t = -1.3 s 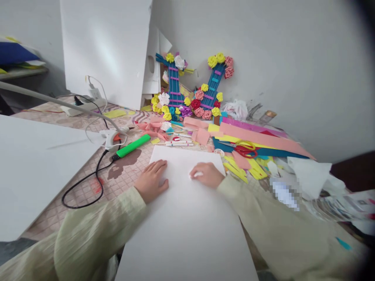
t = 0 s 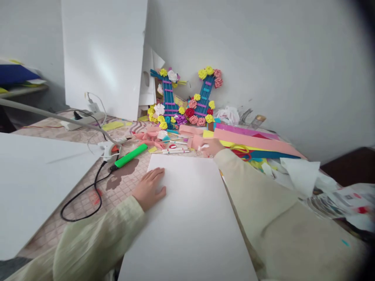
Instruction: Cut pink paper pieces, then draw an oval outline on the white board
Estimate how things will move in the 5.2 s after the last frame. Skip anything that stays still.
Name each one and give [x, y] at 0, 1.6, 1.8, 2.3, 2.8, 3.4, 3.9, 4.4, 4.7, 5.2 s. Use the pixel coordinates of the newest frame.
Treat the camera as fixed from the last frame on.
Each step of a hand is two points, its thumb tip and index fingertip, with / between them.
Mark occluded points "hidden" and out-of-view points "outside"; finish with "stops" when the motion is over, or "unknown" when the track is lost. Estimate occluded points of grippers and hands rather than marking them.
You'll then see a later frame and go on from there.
white marker with orange tip: hidden [260, 175] [248, 180] [237, 175] [248, 161] [241, 160] [258, 162] [257, 162] [255, 162] [235, 164]
thin wooden stick: hidden hidden [174, 163] [187, 189] [186, 191] [193, 188] stops
crumpled white tissue: [204, 146] [222, 153] stops
left hand: [164, 186]/[166, 172] [171, 146]/[170, 143] [171, 167]/[174, 162] [186, 197]/[188, 194] [188, 190]/[187, 165] [198, 189]/[196, 163] [195, 191]/[192, 164] [196, 192]/[193, 166] stops
right hand: [201, 145]/[201, 144] [254, 174]/[255, 172] [242, 180]/[240, 178] [232, 177]/[231, 178] [237, 159]/[237, 159] [232, 156]/[231, 158] [247, 156]/[248, 157] [248, 157]/[249, 157] [246, 157]/[246, 158] [237, 157]/[225, 158]

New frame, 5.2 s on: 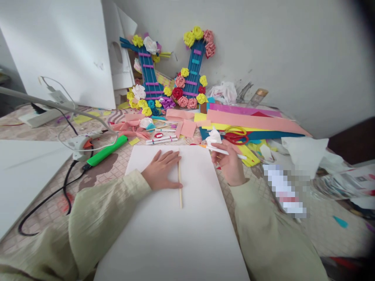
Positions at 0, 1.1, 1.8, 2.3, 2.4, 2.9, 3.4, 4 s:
white marker with orange tip: [226, 153] [201, 158] [199, 158] [199, 159] [199, 158] [199, 160] [202, 161] [200, 167]
right hand: [227, 144]/[214, 146] [193, 157]/[196, 158] [191, 157]/[193, 158] [191, 158]/[193, 160] [192, 157]/[193, 159] [192, 160]/[192, 161] [194, 162]/[195, 164] [193, 168]/[194, 168]

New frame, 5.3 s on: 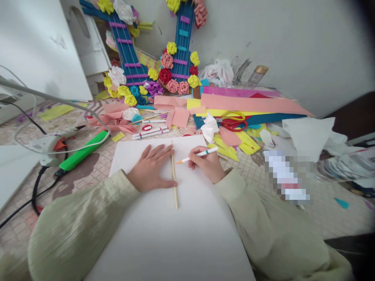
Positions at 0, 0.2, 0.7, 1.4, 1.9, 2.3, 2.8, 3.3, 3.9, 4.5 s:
white marker with orange tip: [197, 155] [196, 151] [194, 150] [199, 151] [198, 168] [198, 168] [199, 168] [200, 169] [231, 151] [245, 206]
thin wooden stick: [174, 176] [174, 176] [174, 176] [174, 176] [174, 177] [174, 177] [175, 177] [175, 177] [168, 174] [163, 174]
right hand: [189, 155]/[190, 158] [188, 151]/[189, 152] [186, 149]/[187, 151] [190, 150]/[191, 153] [189, 167]/[190, 170] [188, 168]/[189, 171] [189, 168]/[191, 171] [191, 168]/[192, 171] [222, 147]/[223, 150] [225, 199]/[223, 197]

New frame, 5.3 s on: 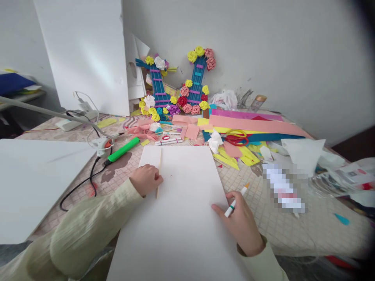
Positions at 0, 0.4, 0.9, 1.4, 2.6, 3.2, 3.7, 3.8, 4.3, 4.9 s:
white marker with orange tip: [236, 201] [240, 199] [241, 199] [241, 198] [241, 199] [241, 199] [241, 199] [241, 199] [241, 200] [220, 154]
thin wooden stick: [159, 173] [167, 174] stops
left hand: [159, 177]/[155, 183] [166, 178]/[163, 184] [169, 179]/[165, 184] [168, 178]/[165, 184] [167, 177]/[163, 183] [168, 176]/[162, 183] [166, 178]/[166, 155] [169, 181]/[169, 155] [171, 184]/[170, 155] [171, 184]/[169, 155]
right hand: [216, 204]/[227, 198] [221, 204]/[231, 198] [221, 203]/[231, 198] [221, 203]/[232, 198] [221, 203]/[232, 198] [221, 204]/[231, 199] [221, 204]/[232, 199] [221, 204]/[232, 199] [220, 204]/[231, 199] [237, 145]/[217, 147]

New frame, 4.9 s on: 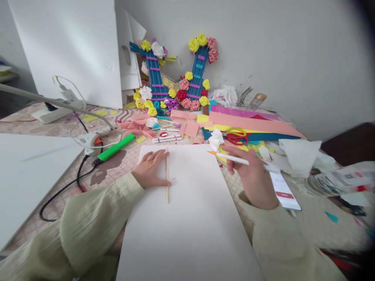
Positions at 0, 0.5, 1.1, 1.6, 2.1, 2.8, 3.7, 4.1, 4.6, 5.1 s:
white marker with orange tip: [229, 157] [197, 146] [189, 153] [188, 155] [185, 156] [185, 156] [191, 154] [188, 161] stops
right hand: [249, 148]/[224, 149] [195, 143]/[193, 144] [189, 151]/[189, 152] [190, 153]/[189, 154] [187, 154]/[187, 156] [187, 155]/[186, 156] [194, 153]/[193, 155] [191, 160]/[190, 161] stops

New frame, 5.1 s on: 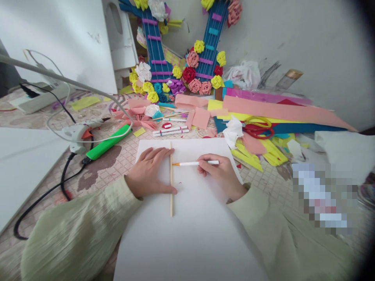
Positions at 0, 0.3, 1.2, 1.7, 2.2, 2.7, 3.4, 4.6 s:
white marker with orange tip: [196, 163] [197, 168] [197, 174] [197, 175] [197, 174] [196, 166] [195, 157] [224, 145]
right hand: [200, 162]/[199, 165] [200, 166]/[198, 168] [201, 172]/[199, 174] [200, 172]/[199, 174] [200, 170]/[199, 172] [200, 164]/[198, 166] [199, 156]/[197, 157] [223, 144]/[226, 146]

